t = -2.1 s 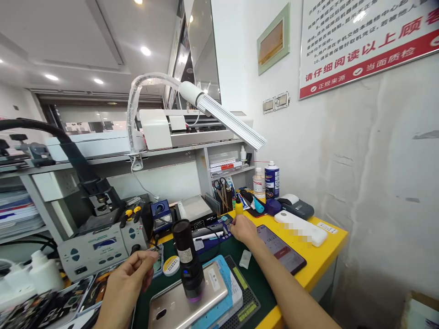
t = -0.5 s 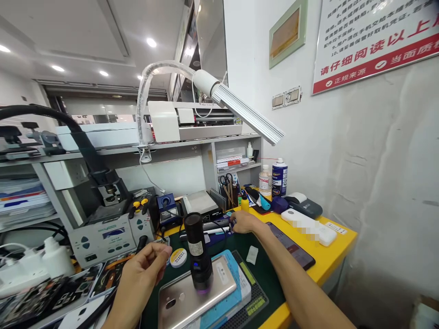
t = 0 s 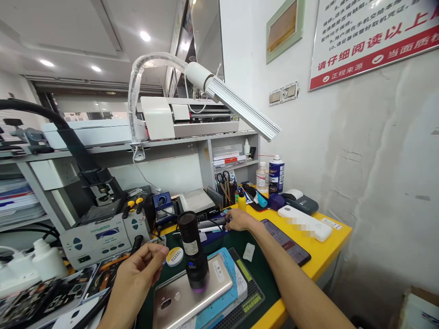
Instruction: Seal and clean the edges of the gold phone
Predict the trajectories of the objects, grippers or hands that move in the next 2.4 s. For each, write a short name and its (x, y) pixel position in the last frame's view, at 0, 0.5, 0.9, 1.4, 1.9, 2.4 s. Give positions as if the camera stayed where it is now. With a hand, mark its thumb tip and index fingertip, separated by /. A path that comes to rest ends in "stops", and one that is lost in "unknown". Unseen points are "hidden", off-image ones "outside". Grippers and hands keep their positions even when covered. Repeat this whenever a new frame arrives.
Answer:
small white cleaning wipe: hidden hidden (230, 222) (225, 223) (221, 220) (220, 219)
left hand: (170, 246)/(167, 257) (171, 247)/(166, 258) (170, 246)/(167, 257) (171, 247)/(168, 259) (198, 272)/(195, 250) (201, 264)/(202, 247)
right hand: (225, 226)/(226, 221) (229, 225)/(231, 221) (227, 218)/(229, 218) (228, 225)/(226, 217) (221, 220)/(219, 213) (221, 219)/(218, 213)

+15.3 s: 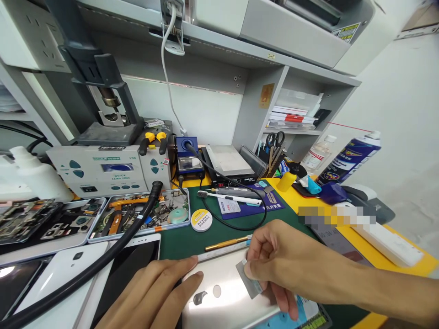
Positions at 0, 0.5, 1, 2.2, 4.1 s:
small white cleaning wipe: (248, 278) (247, 280) (242, 283) (236, 292) hidden
right hand: (252, 278)/(258, 278) (245, 274)/(256, 284) (242, 281)/(248, 283) (237, 291)/(243, 294) unknown

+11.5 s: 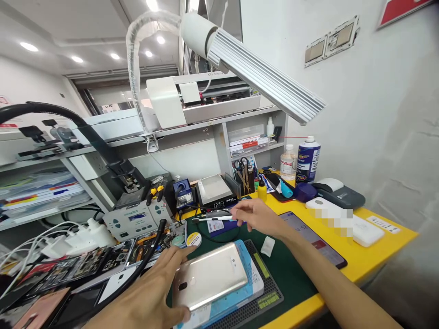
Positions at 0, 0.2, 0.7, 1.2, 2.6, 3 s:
gold phone: hidden (211, 276) (214, 275) (212, 266) (199, 242) (200, 244)
right hand: (234, 212)/(231, 215) (227, 255)/(217, 243) (231, 267)/(222, 258) (225, 264)/(231, 260) (201, 273)/(199, 245) (201, 275)/(200, 249)

